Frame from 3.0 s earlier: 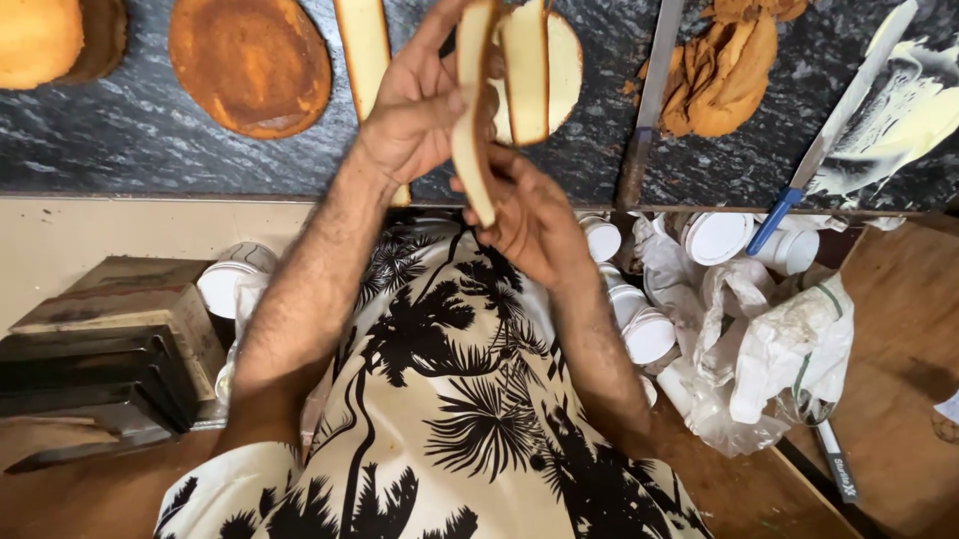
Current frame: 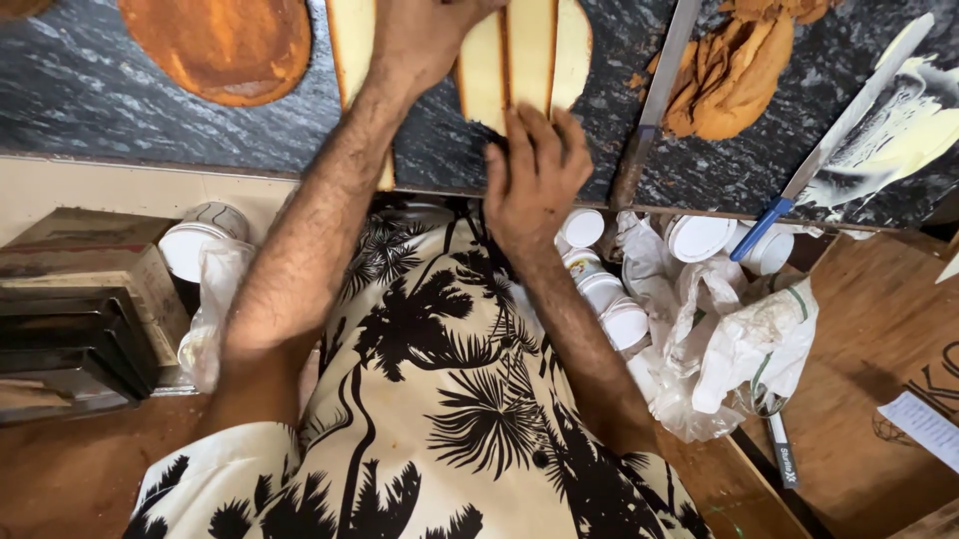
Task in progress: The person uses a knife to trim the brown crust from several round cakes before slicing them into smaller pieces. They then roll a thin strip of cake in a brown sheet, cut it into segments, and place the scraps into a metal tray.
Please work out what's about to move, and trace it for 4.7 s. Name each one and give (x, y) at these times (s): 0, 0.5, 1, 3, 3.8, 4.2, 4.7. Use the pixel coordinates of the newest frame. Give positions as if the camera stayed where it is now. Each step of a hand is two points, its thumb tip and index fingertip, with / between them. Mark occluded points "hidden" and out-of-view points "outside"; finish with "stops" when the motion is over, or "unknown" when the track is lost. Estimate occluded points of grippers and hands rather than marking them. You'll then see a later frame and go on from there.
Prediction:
long serrated knife with dark handle: (659, 97) (659, 97) (659, 97) (489, 148) outside stops
round cream-topped cake base: (532, 57) (532, 57) (532, 57) (532, 57) (532, 57) outside outside
curved yellow cake strip: (481, 67) (486, 60) (486, 60) (486, 60) (486, 60) outside outside
straight yellow cake strip: (530, 54) (530, 54) (530, 54) (530, 54) (530, 54) outside outside
small yellow cake wedge: hidden hidden hidden hidden (543, 106) (510, 12) (500, 34)
right hand: (484, 148)/(510, 108) (411, 145)/(491, 54) (415, 138)/(487, 50) (468, 208)/(485, 201) (568, 92)/(578, 48) outside (522, 16)/outside

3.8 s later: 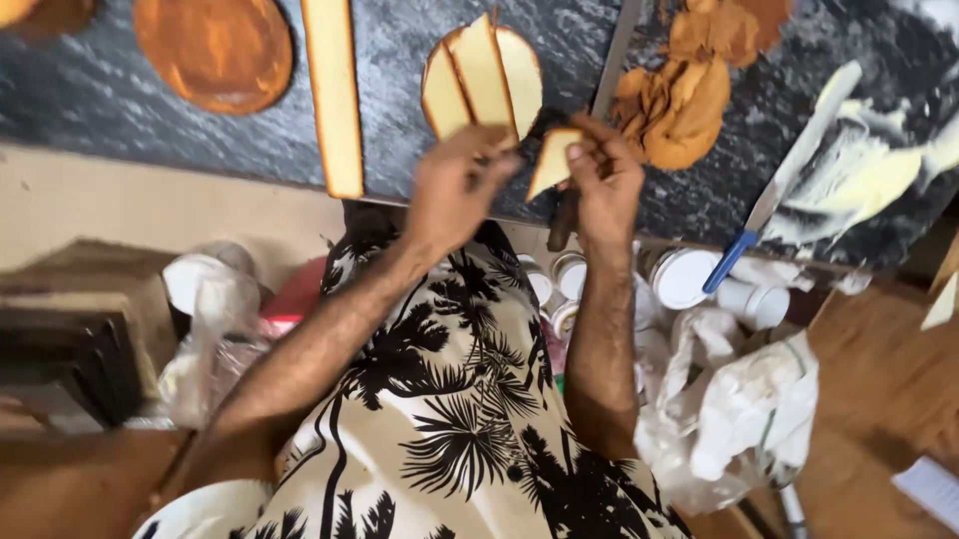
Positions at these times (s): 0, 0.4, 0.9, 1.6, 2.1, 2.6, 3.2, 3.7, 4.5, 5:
long serrated knife with dark handle: (604, 97) (604, 97) (604, 97) (604, 97) (604, 97) (582, 103) (624, 74) (526, 50) (541, 47) (618, 75)
round cream-topped cake base: (482, 87) (462, 63) (455, 63) (466, 72) (466, 72) (469, 86) (480, 75) (465, 65) (458, 66) (442, 82)
curved yellow cake strip: (445, 93) (423, 67) (419, 56) (426, 67) (426, 67) (430, 73) (451, 52) (423, 60) (416, 63) (441, 78)
straight yellow cake strip: (482, 78) (468, 61) (457, 63) (470, 60) (470, 60) (473, 68) (487, 64) (479, 49) (466, 52) (488, 77)
small yellow cake wedge: (553, 160) (527, 87) (519, 103) (508, 89) (510, 81) (512, 106) (517, 99) (517, 84) (513, 84) (527, 106)
left hand: (500, 164)/(491, 132) (441, 140)/(373, 52) (428, 148)/(395, 49) (457, 156)/(492, 90) (499, 172)/(524, 82) (507, 162)/(513, 87) (496, 80)/(460, 25) (546, 119)/(488, 21) (543, 116)/(482, 16) (525, 89)/(483, 10)
right hand: (574, 149)/(582, 115) (541, 66)/(538, 44) (537, 90)/(537, 69) (527, 89)/(538, 66) (547, 96)/(550, 71) (540, 198)/(569, 168) (601, 178)/(601, 160) (596, 127)/(598, 95) (604, 107)/(604, 76) (639, 189)/(649, 167)

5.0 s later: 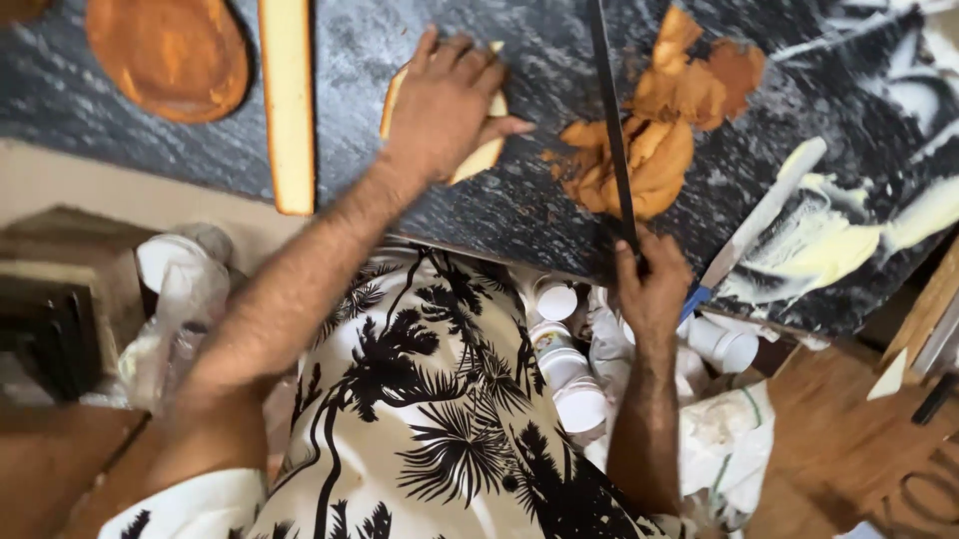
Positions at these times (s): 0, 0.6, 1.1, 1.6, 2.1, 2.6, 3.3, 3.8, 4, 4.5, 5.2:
long serrated knife with dark handle: (614, 135) (578, 227) (444, 207) (423, 204) (425, 191) (421, 193) (574, 194) (610, 162) (608, 138) (620, 146) (620, 146)
round cream-topped cake base: (445, 114) (505, 135) (500, 125) stops
curved yellow cake strip: (446, 109) (472, 125) (469, 113) stops
straight yellow cake strip: (491, 115) (510, 139) (504, 126) stops
small yellow cake wedge: (525, 147) (536, 168) (529, 154) stops
thin brown cake crust sheet: (659, 169) (659, 169) (659, 169) (659, 169) (659, 169) (659, 169) (659, 169) (659, 169) (659, 169) (675, 180) (698, 196)
left hand: (524, 135)/(493, 55) (439, 152)/(435, 141) (425, 175)/(437, 114) (414, 169)/(435, 103) (411, 176)/(412, 107) (407, 184)/(399, 111) (420, 152)/(385, 66) (516, 241)/(506, 146) (519, 224)/(511, 138) (547, 227)/(535, 138) (739, 409)/(757, 355)
right hand: (622, 243)/(634, 223) (541, 303)/(535, 316) (436, 266)/(435, 284) (414, 263)/(420, 274) (429, 251)/(436, 253) (429, 249)/(435, 246) (540, 270)/(545, 266) (569, 231)/(603, 218) (587, 216)/(614, 207) (694, 181)/(711, 168) (723, 216)/(745, 193)

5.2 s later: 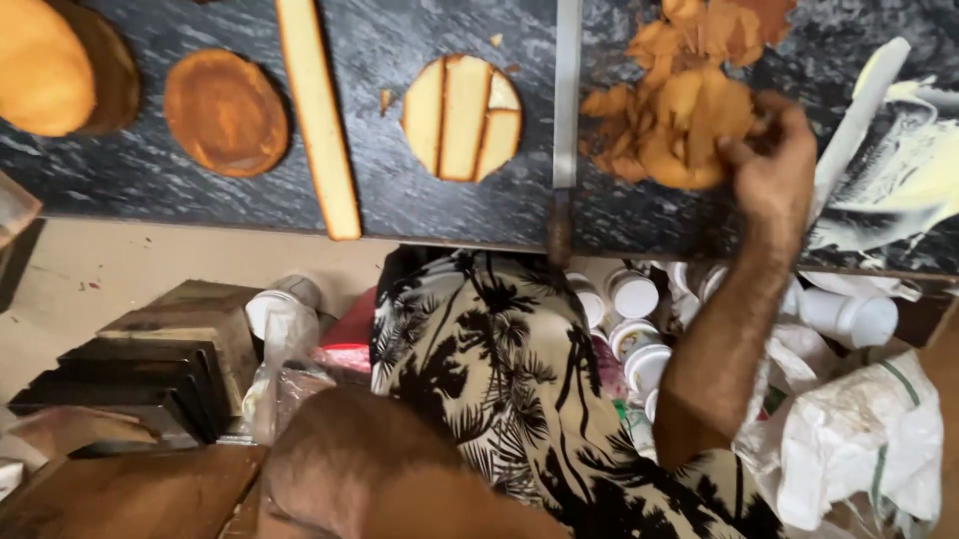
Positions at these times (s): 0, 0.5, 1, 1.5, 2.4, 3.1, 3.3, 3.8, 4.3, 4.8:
thin brown cake crust sheet: (698, 127) (667, 122) (760, 73) (687, 89) (706, 135) (642, 142) (686, 162) (671, 178) (657, 179) (653, 178)
left hand: (534, 407)/(482, 342) (531, 337)/(488, 317) (420, 214)/(396, 192) (450, 206)/(433, 182) (433, 212)/(421, 191) (594, 168)/(570, 133) (602, 163)/(594, 137) (649, 213)/(652, 144) (640, 204)/(627, 180) (641, 202)/(628, 178)
right hand: (713, 143)/(736, 108) (644, 125)/(679, 97) (745, 82)/(777, 38) (688, 87)/(687, 68) (715, 135)/(711, 127) (637, 166)/(656, 130) (670, 174)/(684, 145) (637, 194)/(642, 169) (636, 190)/(647, 156) (631, 186)/(644, 151)

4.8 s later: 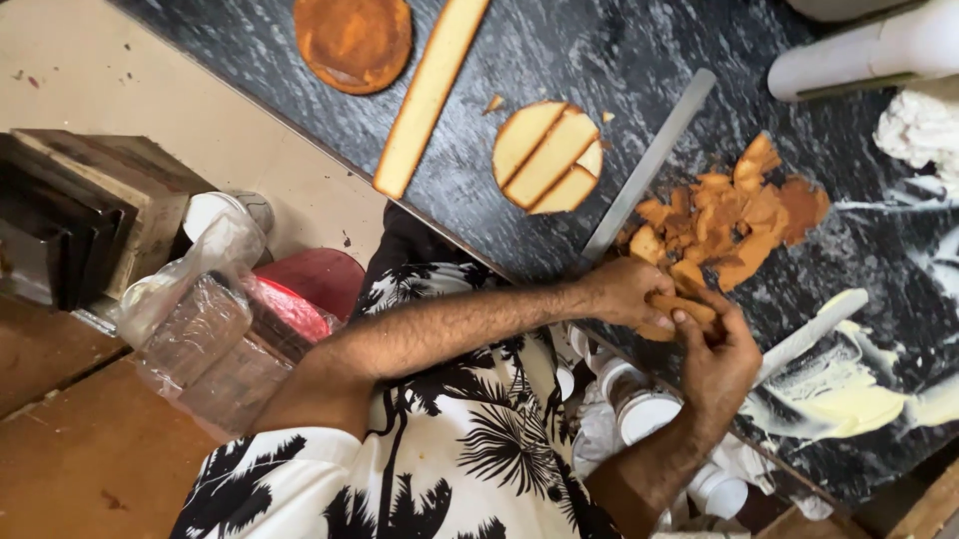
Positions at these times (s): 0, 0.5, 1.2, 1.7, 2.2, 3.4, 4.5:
thin brown cake crust sheet: (674, 313) (662, 313) (637, 305) (629, 314) (620, 317) (622, 283) (622, 283)
small brown crust piece: hidden hidden hidden hidden (697, 301) (589, 162) (588, 163)
left hand: (668, 327)/(660, 303) (663, 320)/(654, 302) (656, 311)/(659, 290) (651, 312)/(648, 296) (646, 318)/(642, 306) (571, 233)/(575, 169) (565, 232)/(581, 166)
right hand: (677, 312)/(700, 292) (677, 312)/(702, 287) (671, 316)/(678, 297) (661, 311)/(671, 294) (683, 304)/(689, 295) (592, 156)/(598, 147) (612, 192)/(607, 173)

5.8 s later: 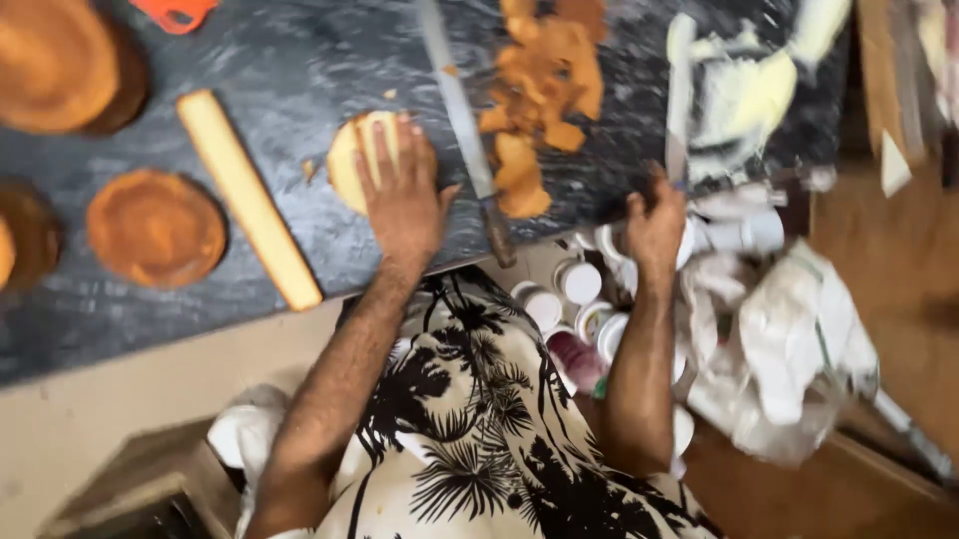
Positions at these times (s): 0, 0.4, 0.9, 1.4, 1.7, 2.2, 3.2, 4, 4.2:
blue-handled palette knife: (676, 135) (679, 112) (752, 150) (625, 197) (442, 198) (389, 166) (431, 219) (452, 199) (447, 153)
left hand: (460, 187)/(415, 126) (454, 161)/(424, 123) (418, 175)/(391, 143) (333, 172)/(285, 144) (260, 212)/(255, 193) (256, 222)/(278, 198) (286, 199)/(303, 177) (296, 198)/(304, 179) (294, 199)/(302, 181)
right hand: (634, 194)/(657, 165) (667, 178)/(686, 146) (731, 204)/(745, 175) (617, 240)/(620, 198) (490, 231)/(477, 200) (439, 190)/(421, 165) (479, 228)/(459, 207) (491, 230)/(477, 205) (469, 178)/(457, 150)

